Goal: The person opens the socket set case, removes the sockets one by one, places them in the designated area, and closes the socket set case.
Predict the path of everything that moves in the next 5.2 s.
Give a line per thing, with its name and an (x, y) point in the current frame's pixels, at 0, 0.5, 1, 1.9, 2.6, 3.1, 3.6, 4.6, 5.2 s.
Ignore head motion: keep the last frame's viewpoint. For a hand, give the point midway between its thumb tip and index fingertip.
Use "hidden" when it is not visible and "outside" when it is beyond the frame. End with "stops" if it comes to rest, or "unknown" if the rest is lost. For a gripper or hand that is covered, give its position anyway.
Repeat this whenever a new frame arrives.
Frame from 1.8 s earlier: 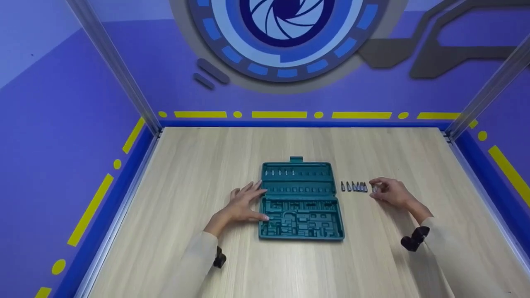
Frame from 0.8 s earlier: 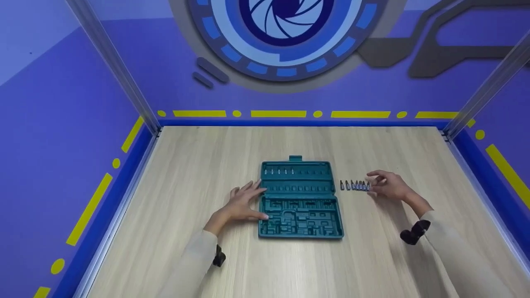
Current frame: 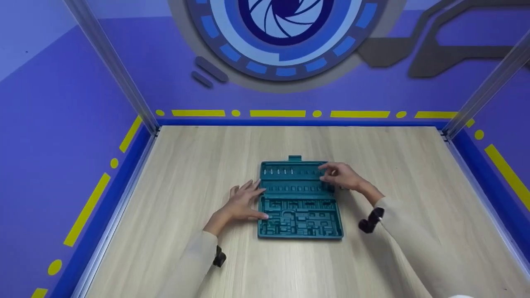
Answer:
silver bit socket: (291, 171) (291, 171) (292, 171) (292, 171) (305, 176) (323, 176) (339, 175) (364, 181) (374, 185)
right hand: (322, 176) (296, 171) (294, 172) (297, 174) (307, 176) (325, 178) (340, 176) (364, 185) (374, 188)

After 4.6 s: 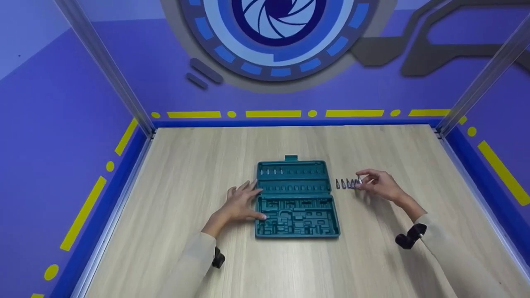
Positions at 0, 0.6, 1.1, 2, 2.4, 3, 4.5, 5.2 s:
silver bit socket: (359, 180) (370, 183) (371, 186) (368, 186) hidden hidden (370, 186) (370, 186)
right hand: (360, 183) (370, 186) (370, 189) (367, 187) (363, 179) (322, 175) (281, 173) (283, 173)

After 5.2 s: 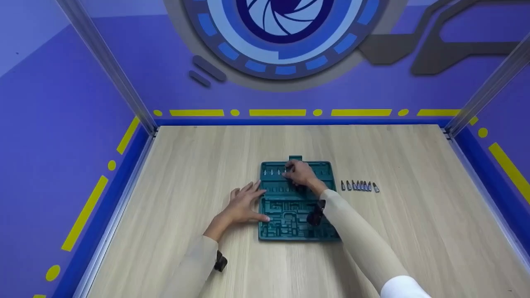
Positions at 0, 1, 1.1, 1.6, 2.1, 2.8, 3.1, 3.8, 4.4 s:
silver bit socket: (286, 172) (289, 175) (292, 176) (308, 177) (325, 178) (346, 177) (358, 179) (380, 181) (384, 189)
right hand: (287, 173) (291, 180) (294, 180) (310, 178) (325, 177) (346, 179) (357, 181) (380, 183) (382, 191)

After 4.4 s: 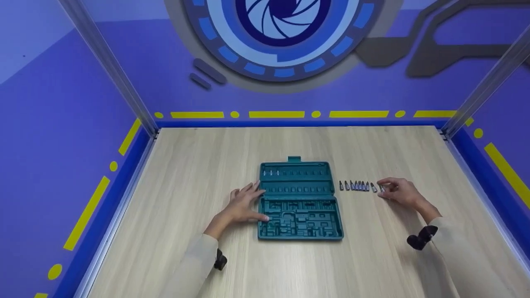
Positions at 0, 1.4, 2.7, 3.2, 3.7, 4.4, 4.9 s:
right hand: (380, 191) (378, 188) (296, 174) (283, 173) stops

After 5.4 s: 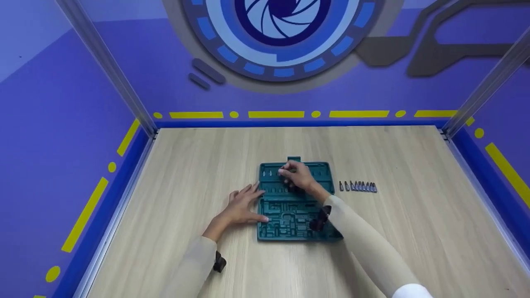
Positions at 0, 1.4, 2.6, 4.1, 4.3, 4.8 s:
silver bit socket: (282, 171) (334, 179) (374, 181) (380, 189) (380, 189) hidden
right hand: (284, 175) (336, 180) (375, 182) (378, 191) (381, 190) (365, 188)

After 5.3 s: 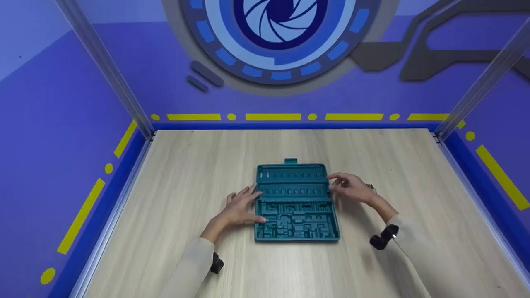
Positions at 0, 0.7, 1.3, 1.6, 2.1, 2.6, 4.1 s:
silver bit socket: (267, 175) (267, 175) (268, 175) (269, 174) (268, 174) (267, 175) (288, 179)
right hand: (331, 186) (287, 177) (271, 176) (270, 177) (269, 179) (269, 179) (289, 178)

